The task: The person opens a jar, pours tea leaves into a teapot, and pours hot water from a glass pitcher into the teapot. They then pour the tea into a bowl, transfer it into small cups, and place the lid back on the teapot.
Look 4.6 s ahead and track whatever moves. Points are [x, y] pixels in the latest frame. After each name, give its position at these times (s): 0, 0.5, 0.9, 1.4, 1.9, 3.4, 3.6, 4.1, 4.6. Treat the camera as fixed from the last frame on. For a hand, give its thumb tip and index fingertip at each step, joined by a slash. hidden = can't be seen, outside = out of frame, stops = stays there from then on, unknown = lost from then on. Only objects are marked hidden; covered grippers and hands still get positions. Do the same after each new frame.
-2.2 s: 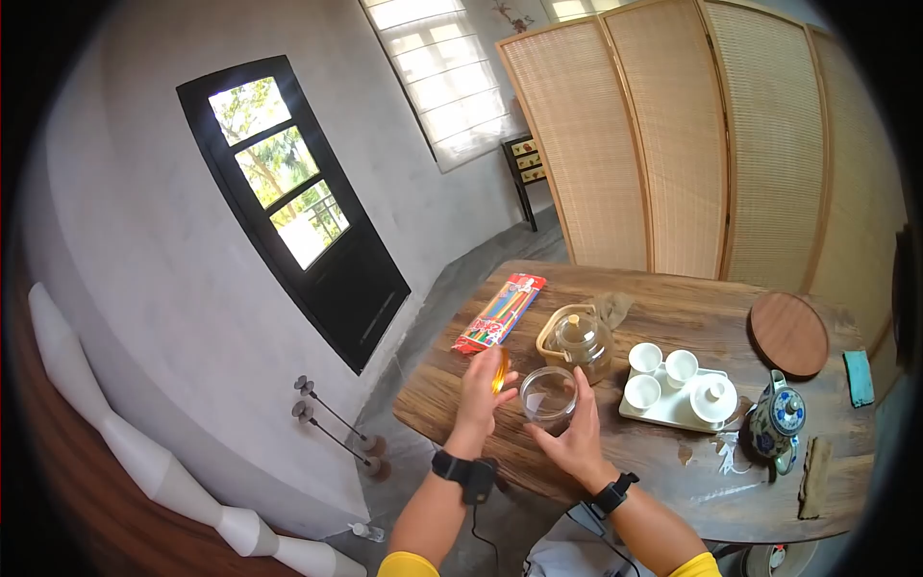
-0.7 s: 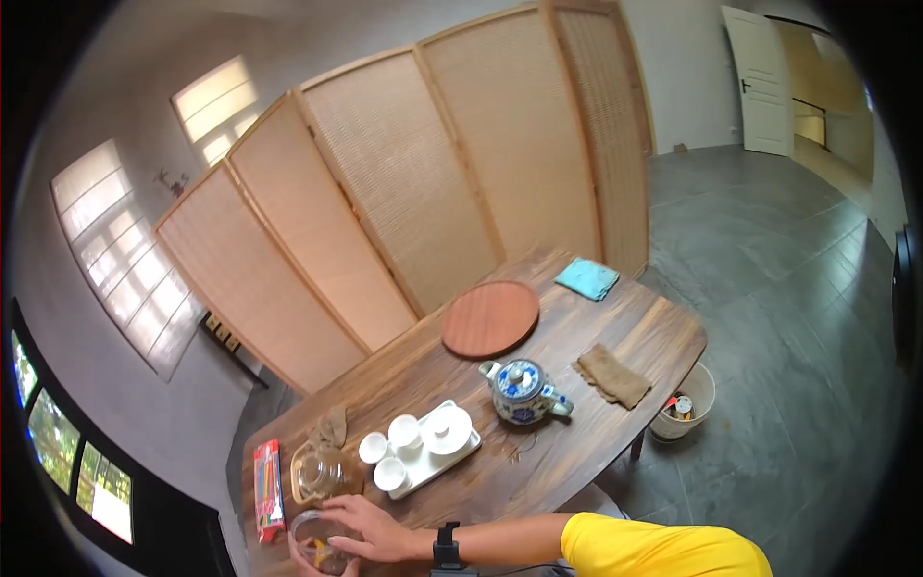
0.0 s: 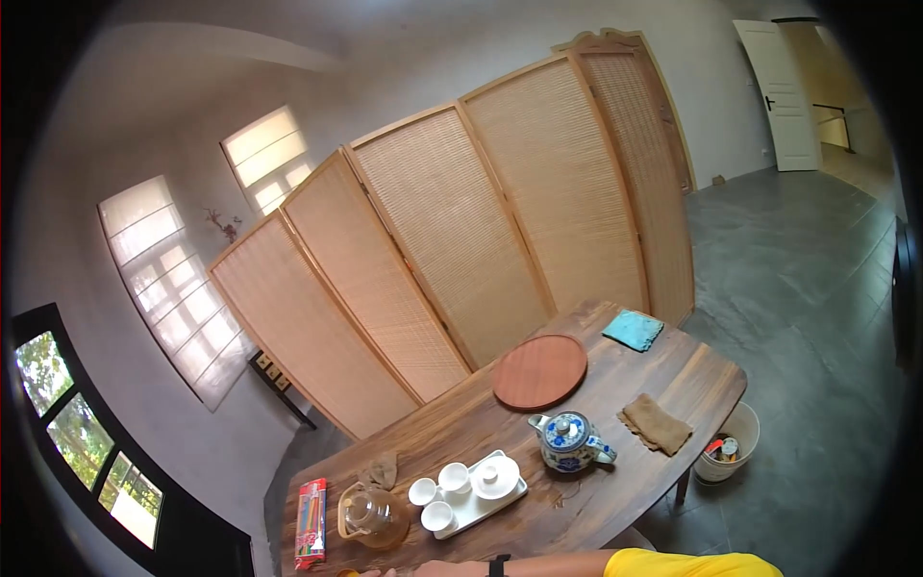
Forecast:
clear tea jar: hidden hidden outside [352, 566] stops
gold jar lid: [350, 574] [350, 574] [350, 574] [350, 574] outside [323, 552] [328, 556] [334, 556] [327, 556]
left hand: outside/[393, 571] outside/[378, 570] outside/[342, 565] [390, 573]/[334, 567] outside/[328, 575] [343, 556]/[313, 550] [350, 562]/[322, 548] [355, 562]/[330, 546] [352, 561]/[322, 548]
right hand: outside outside [391, 571]/[385, 567] [393, 561]/[387, 558] [392, 576]/[389, 575] outside stops

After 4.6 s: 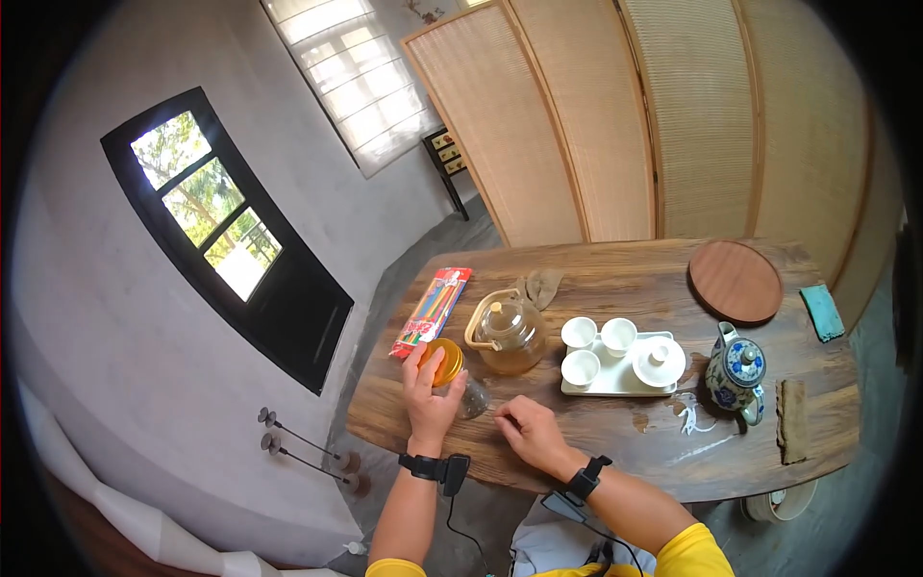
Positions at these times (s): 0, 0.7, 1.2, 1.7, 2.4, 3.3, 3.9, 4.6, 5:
blue and white teapot lid: [744, 359] [744, 359] [750, 365] [723, 341] [730, 347] [684, 411] [679, 422] stops
left hand: [463, 376]/[441, 350] [630, 371]/[631, 353] [750, 362]/[747, 344] [722, 333]/[718, 329] [733, 345]/[727, 335] [690, 412]/[684, 401] [664, 394]/[658, 384] [491, 334]/[463, 322] [484, 308]/[466, 303]
right hand: [498, 421]/[499, 416] [631, 411]/[626, 409] [773, 360]/[771, 357] [756, 361]/[752, 345] [767, 364]/[774, 352] [768, 410]/[768, 403] [752, 439]/[750, 433] stops

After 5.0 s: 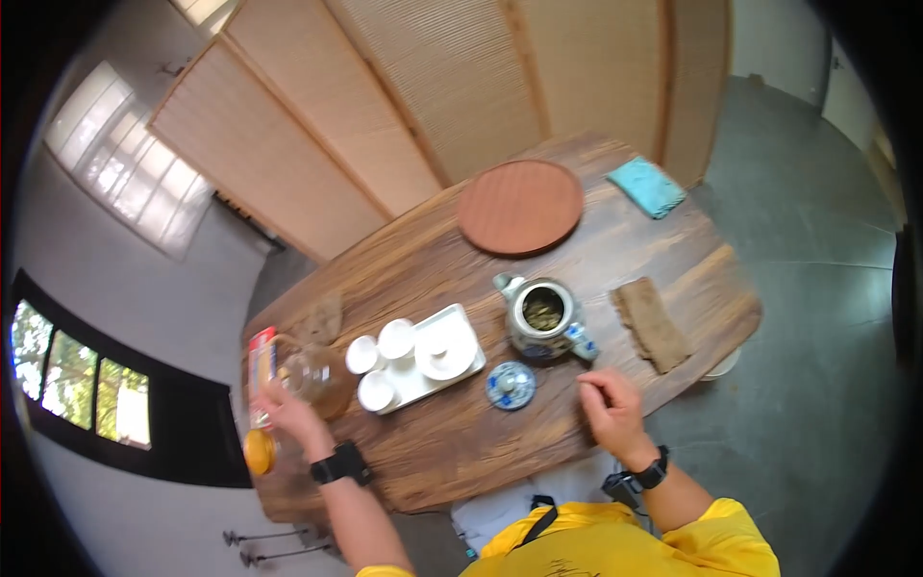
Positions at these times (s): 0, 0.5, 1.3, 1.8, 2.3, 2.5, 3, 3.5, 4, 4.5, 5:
glass pitcher with bamboo handle: [313, 378] [310, 382] [318, 373] [396, 368] [419, 368] [435, 357] [448, 356] [445, 357] [435, 363] [423, 360] [421, 366]
left hand: [274, 379]/[263, 379] [264, 373]/[268, 374] [244, 339]/[245, 338] [321, 317]/[325, 310] [371, 301]/[378, 281] [396, 279]/[406, 266] [414, 271]/[427, 257] [417, 267]/[436, 250] [405, 266]/[424, 251] [399, 268]/[416, 253] [382, 273]/[403, 258]
right hand: [585, 387]/[582, 381] [585, 385]/[582, 379] [581, 389]/[576, 383] [481, 419]/[474, 411] [437, 416]/[433, 373] [443, 407]/[447, 358] [459, 400]/[463, 348] [459, 401]/[467, 346] [451, 407]/[457, 352] unknown

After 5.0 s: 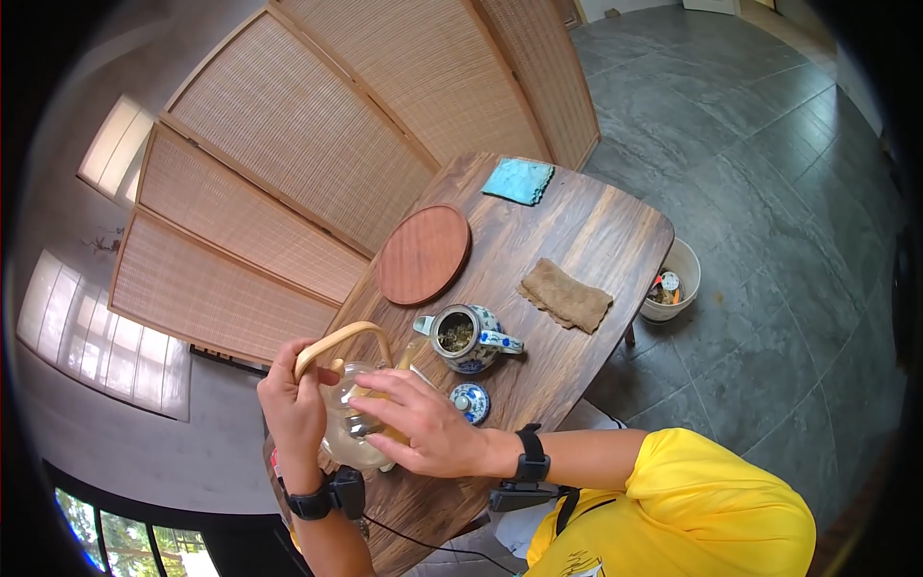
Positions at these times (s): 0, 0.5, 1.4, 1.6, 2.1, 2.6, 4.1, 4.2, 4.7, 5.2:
glass pitcher with bamboo handle: [361, 413] [366, 409] [372, 402] [374, 401] [377, 397] [379, 395] [290, 450] [293, 451] [314, 458] [323, 460]
left hand: [307, 359]/[315, 344] [313, 354]/[320, 337] [322, 344]/[330, 333] [324, 346]/[331, 332] [328, 341]/[337, 332] [327, 343]/[334, 329] [250, 467]/[242, 460] [256, 469]/[247, 462] [283, 475]/[272, 469] [290, 474]/[280, 470]
right hand: [376, 439]/[353, 399] [381, 434]/[360, 393] [386, 428]/[368, 386] [387, 426]/[371, 385] [388, 423]/[374, 382] [392, 426]/[376, 386] [472, 473]/[459, 463] stops

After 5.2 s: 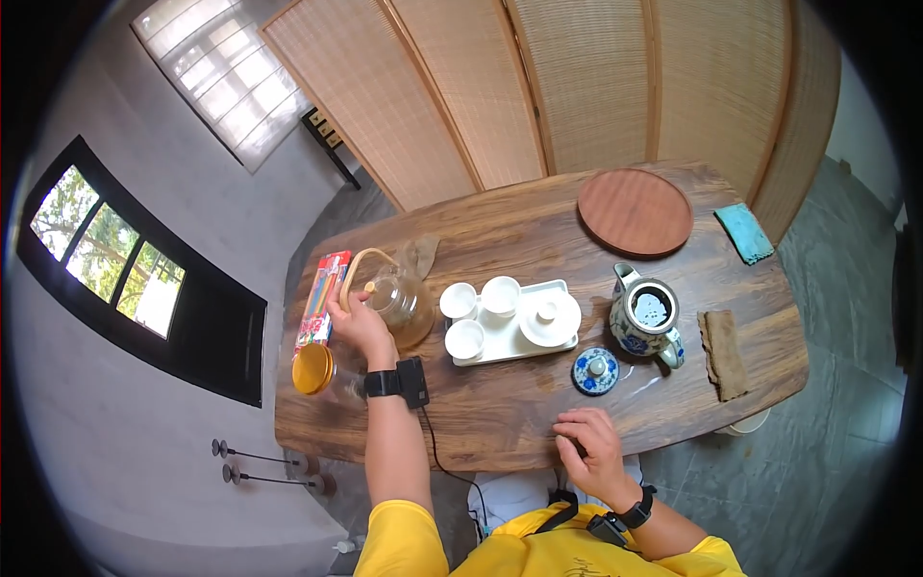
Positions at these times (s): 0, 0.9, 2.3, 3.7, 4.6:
blue and white teapot lid: [596, 371] [596, 371] [656, 295] [645, 300] [645, 302]
left hand: [349, 294]/[341, 282] [407, 342]/[380, 326] [458, 404]/[459, 394] stops
right hand: [563, 441]/[561, 430] [577, 418]/[579, 402] [657, 300]/[668, 286] [647, 298]/[655, 286] [648, 299]/[656, 287]

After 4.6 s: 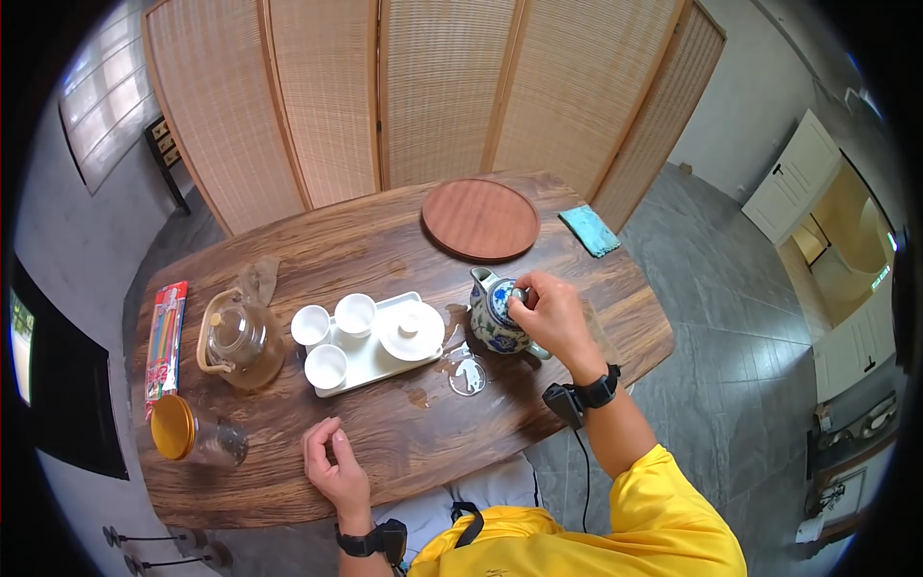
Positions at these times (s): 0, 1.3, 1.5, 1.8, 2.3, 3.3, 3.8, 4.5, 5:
left hand: [336, 433]/[335, 424] [339, 435]/[339, 427] [339, 435]/[340, 427] [340, 435]/[340, 427] [342, 436]/[342, 427] [347, 434]/[343, 424] [348, 434]/[347, 427] [412, 348]/[403, 328] [426, 329]/[416, 309]
right hand: [513, 297]/[519, 285] [508, 299]/[524, 290] [509, 300]/[522, 292] [507, 298]/[527, 293] [529, 307]/[544, 306] [537, 326]/[543, 296] [533, 331]/[535, 305] stops

